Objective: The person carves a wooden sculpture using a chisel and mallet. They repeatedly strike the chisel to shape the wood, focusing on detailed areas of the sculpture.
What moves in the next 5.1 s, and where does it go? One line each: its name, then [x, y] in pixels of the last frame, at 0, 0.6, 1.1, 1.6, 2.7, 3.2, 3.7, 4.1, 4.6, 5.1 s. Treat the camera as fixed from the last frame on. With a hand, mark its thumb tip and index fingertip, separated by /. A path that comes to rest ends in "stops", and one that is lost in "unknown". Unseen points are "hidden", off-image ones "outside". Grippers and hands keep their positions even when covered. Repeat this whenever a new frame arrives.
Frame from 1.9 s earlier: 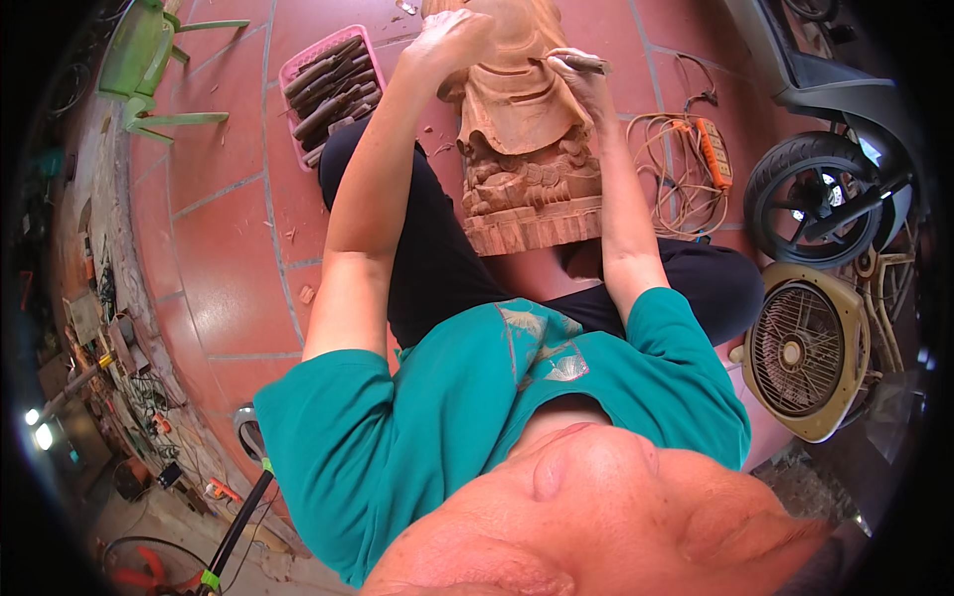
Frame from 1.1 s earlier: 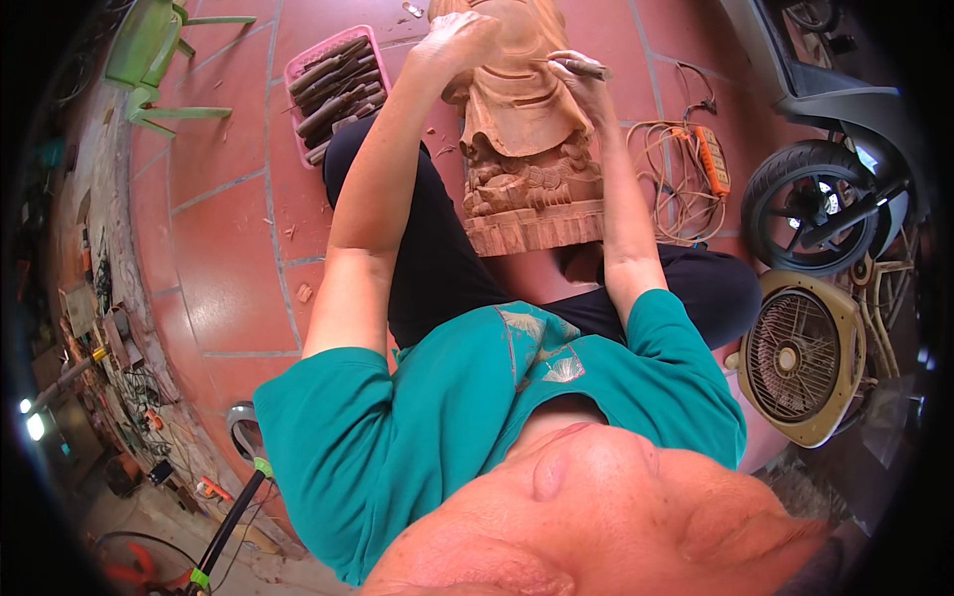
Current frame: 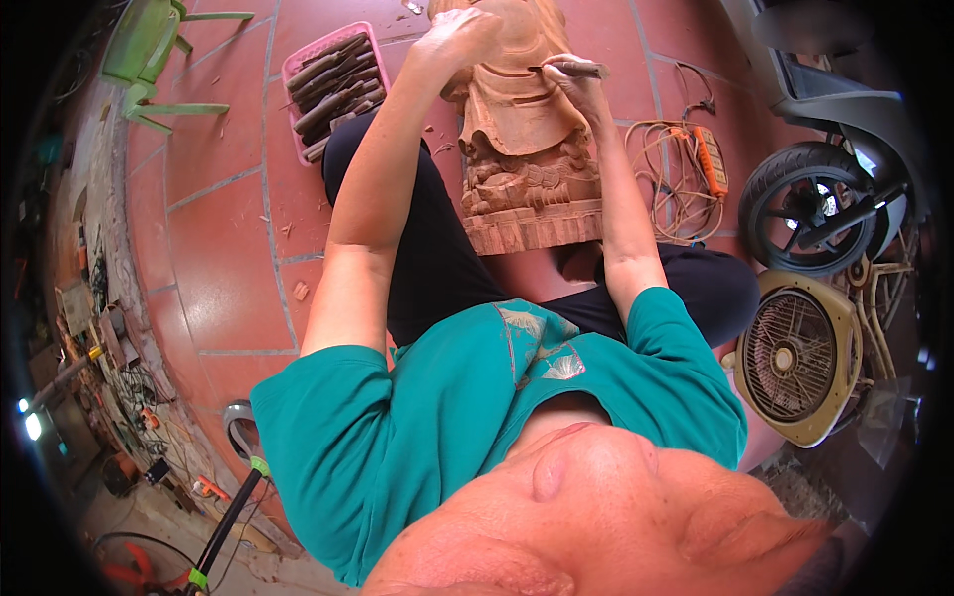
wood carving chisel: [571, 69] [567, 63] [561, 59] [586, 82] [597, 86] [612, 104] [628, 127] [641, 148] [628, 150] [620, 159]
long flat wooden mallet: hidden hidden hidden hidden [370, 173] [339, 157] [299, 137] [260, 118] [486, 26] [596, 111]
left hand: [488, 44]/[492, 29] [488, 45]/[489, 27] [485, 43]/[487, 28] [477, 34]/[479, 20] [392, 196]/[368, 191] [398, 208]/[379, 198] [384, 190]/[368, 177] [288, 119]/[274, 112] outside [607, 143]/[622, 90]
right hand: [543, 66]/[542, 63] [542, 59]/[539, 57] [535, 56]/[535, 52] [550, 67]/[548, 65] [561, 71]/[559, 64] [634, 49]/[632, 56] [753, 110]/[748, 105] [647, 124]/[641, 117] [612, 161]/[614, 150] [599, 166]/[604, 159]

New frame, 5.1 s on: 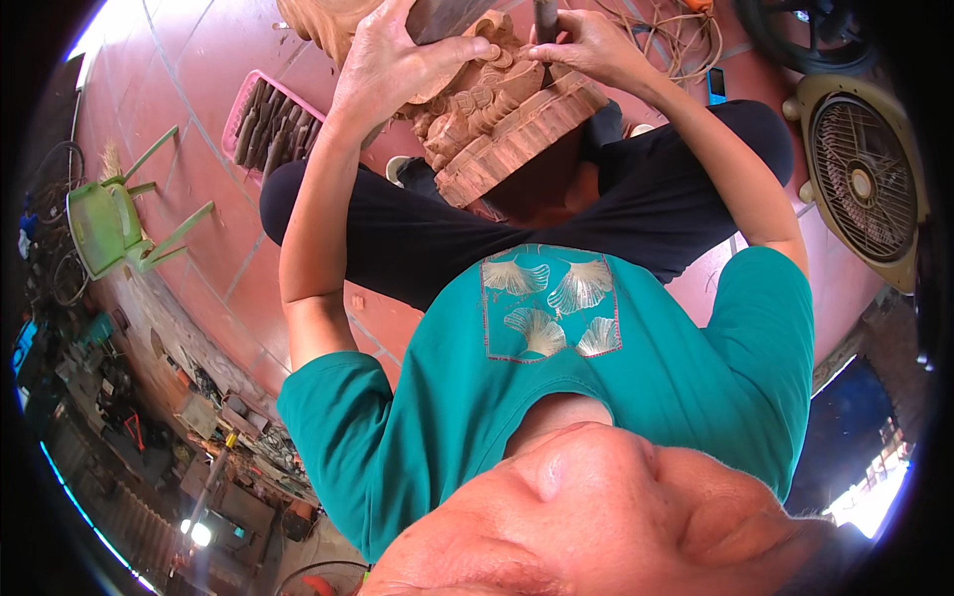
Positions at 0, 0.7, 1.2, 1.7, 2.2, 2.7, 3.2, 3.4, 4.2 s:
wood carving chisel: [546, 30] [547, 47] [546, 39] [530, 45] [532, 42] [541, 44] [531, 53] [532, 57] [558, 35]
long flat wooden mallet: [440, 18] [496, 31] [490, 26] [475, 31] [449, 32] [427, 41] [427, 50] [453, 48] [433, 48]
left hand: [477, 40]/outside [505, 74]/outside [495, 72]/outside [467, 85]/[448, 3] [452, 83]/[425, 7] [469, 71]/[426, 10] [473, 73]/[433, 13] [459, 86]/[426, 23] [450, 66]/[419, 16]
right hand: [526, 52]/[532, 40] [537, 59]/[536, 44] [533, 55]/[534, 43] [521, 70]/[528, 52] [521, 66]/[527, 48] [523, 69]/[528, 52] [517, 77]/[524, 59] [516, 78]/[526, 62] [531, 53]/[545, 39]

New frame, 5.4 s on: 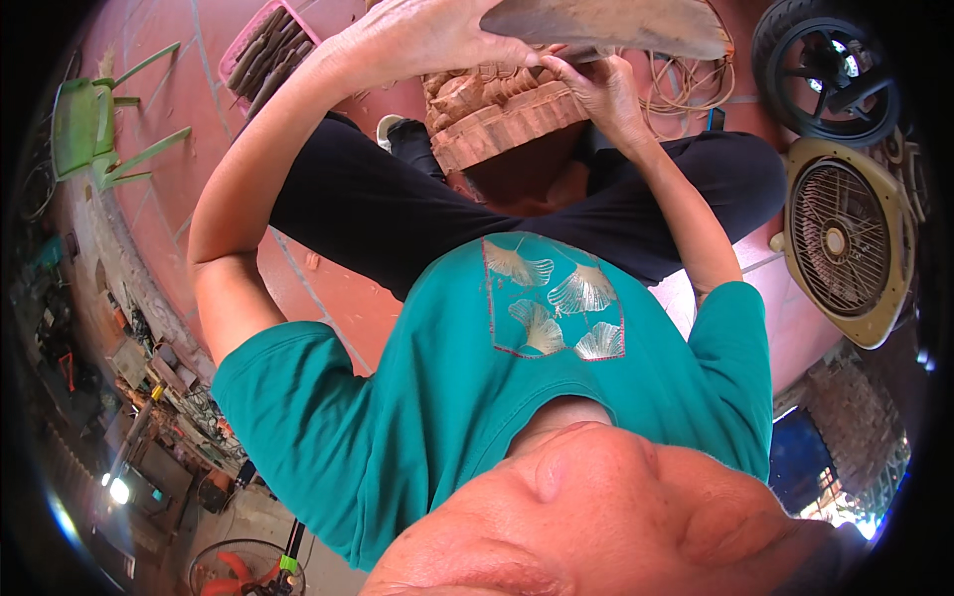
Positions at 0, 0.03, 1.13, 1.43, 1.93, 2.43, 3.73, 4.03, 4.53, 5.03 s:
wood carving chisel: [578, 57] [575, 54] [573, 68] [588, 52] [577, 55] [572, 64] [542, 38] [541, 41] [574, 28] [567, 32]
long flat wooden mallet: [537, 18] [536, 15] [560, 29] [530, 18] [553, 12] [550, 30] outside [477, 2] outside outside
left hand: [527, 58]/outside [529, 54]/outside [531, 68]/outside [511, 54]/outside [540, 49]/outside [529, 68]/outside [524, 16]/outside [509, 30]/outside [502, 14]/outside [521, 29]/outside
right hand: [543, 64]/[550, 55] [543, 62]/[549, 54] [543, 72]/[548, 61] [557, 58]/[557, 51] [546, 62]/[545, 53] [541, 60]/[544, 47] [531, 60]/[538, 36] [529, 56]/[536, 37] [560, 42]/[561, 27] [546, 44]/[549, 28]

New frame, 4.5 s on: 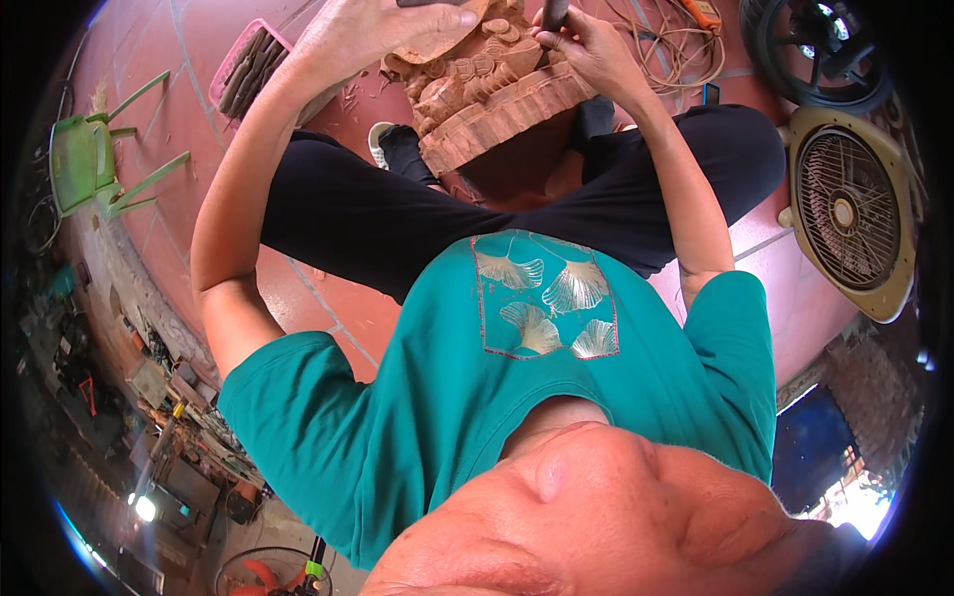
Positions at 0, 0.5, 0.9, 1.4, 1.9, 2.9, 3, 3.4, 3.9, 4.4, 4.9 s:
wood carving chisel: [552, 21] [545, 26] [549, 25] [549, 27] [558, 17] [583, 22] [584, 21] [595, 26] [599, 45] [596, 51] [605, 43]
long flat wooden mallet: [422, 3] [458, 1] [463, 1] [477, 0] outside outside outside outside outside [576, 12] outside
left hand: [464, 16]/outside [486, 28]/outside [483, 27]/outside [491, 28]/outside [500, 12]/outside [522, 7]/outside [521, 6]/outside [531, 8]/outside [564, 12]/outside [575, 51]/outside [560, 31]/outside
right hand: [538, 37]/[539, 21] [525, 40]/[527, 24] [530, 37]/[532, 21] [533, 37]/[530, 20] [541, 30]/[540, 15] [573, 15]/[594, 9] [576, 16]/[595, 15] [578, 25]/[594, 21] [567, 41]/[583, 42] [565, 42]/[576, 32] [575, 44]/[582, 39]

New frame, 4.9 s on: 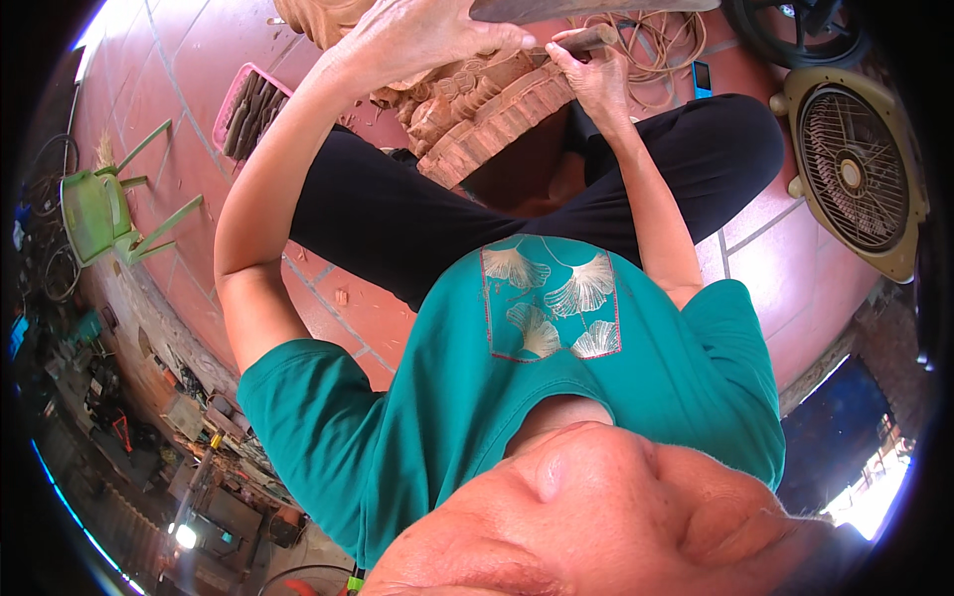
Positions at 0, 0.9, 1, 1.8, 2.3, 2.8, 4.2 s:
wood carving chisel: [578, 40] [576, 62] [579, 61] [559, 18] [547, 33] [547, 31] [585, 5]
long flat wooden mallet: [514, 9] [549, 27] [531, 34] hidden hidden hidden hidden
left hand: [521, 40]/outside [538, 64]/[516, 10] [526, 64]/[504, 12] [514, 20]/outside [515, 44]/outside [510, 46]/outside outside
right hand: [549, 46]/[556, 40] [544, 54]/[554, 40] [548, 52]/[557, 37] [544, 37]/[536, 25] [537, 42]/[534, 29] [537, 42]/[532, 30] [565, 18]/[567, 7]

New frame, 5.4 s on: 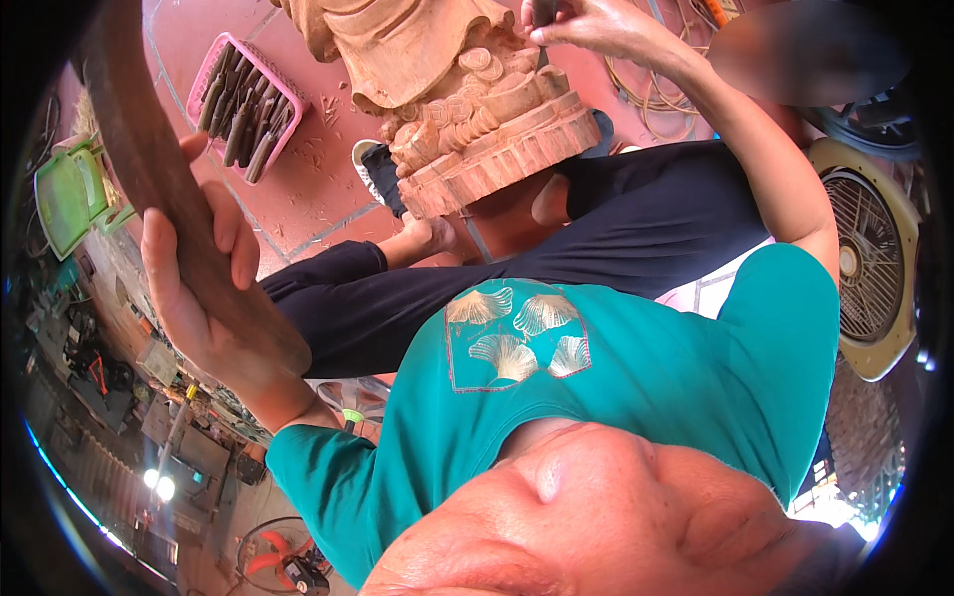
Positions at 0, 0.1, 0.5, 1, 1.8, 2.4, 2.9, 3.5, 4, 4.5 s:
wood carving chisel: [543, 21] [530, 23] [511, 40] [479, 37] [460, 15] [484, 31] [479, 39] [481, 36] [496, 38] [488, 37]
long flat wooden mallet: [167, 186] [159, 212] [193, 321] [249, 369] [221, 230] [257, 160] [271, 148] [300, 111] [293, 130] [305, 123]
left hand: [141, 213]/[196, 139] [143, 253]/[189, 172] [153, 345]/[176, 248] [178, 374]/[182, 262] [239, 190]/[230, 130] [294, 115]/[278, 49] [316, 104]/[302, 39] [360, 96]/[345, 51] [356, 101]/[352, 21] [386, 105]/[358, 20]
right hand: [532, 34]/[528, 21] [520, 28]/[515, 15] [491, 35]/[489, 21] [459, 32]/[456, 12] [454, 39]/[473, 12] [476, 47]/[486, 25] [471, 63]/[468, 31] [469, 59]/[466, 21] [482, 53]/[488, 34] [477, 55]/[483, 27]

